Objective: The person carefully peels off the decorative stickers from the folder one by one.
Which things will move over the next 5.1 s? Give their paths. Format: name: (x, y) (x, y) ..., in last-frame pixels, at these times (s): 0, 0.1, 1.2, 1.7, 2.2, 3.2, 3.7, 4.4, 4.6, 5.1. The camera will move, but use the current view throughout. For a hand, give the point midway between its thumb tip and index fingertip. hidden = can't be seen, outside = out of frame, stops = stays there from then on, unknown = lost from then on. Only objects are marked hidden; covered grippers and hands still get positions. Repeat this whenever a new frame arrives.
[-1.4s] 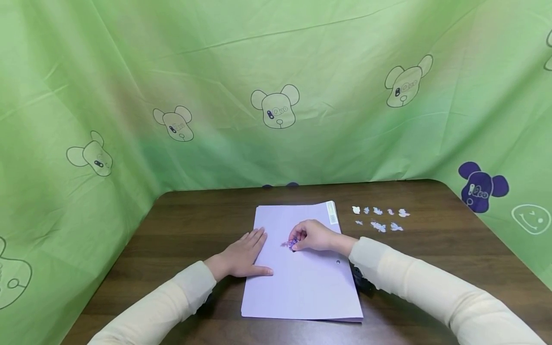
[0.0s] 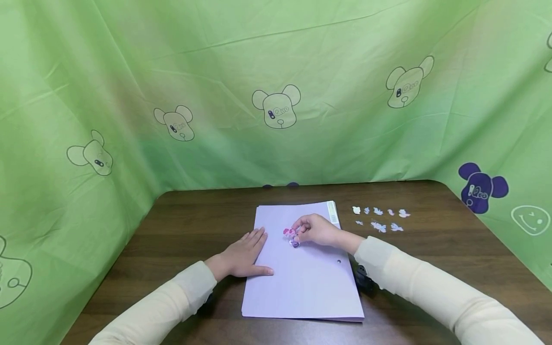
pink and purple cartoon sticker with white back: (292, 237) (292, 236) (310, 228) (322, 224) (335, 223) (380, 222) (400, 221) (417, 229) stops
right hand: (309, 235) (310, 237) (326, 228) (339, 224) (353, 221) (398, 218) (419, 220) (434, 225) stops

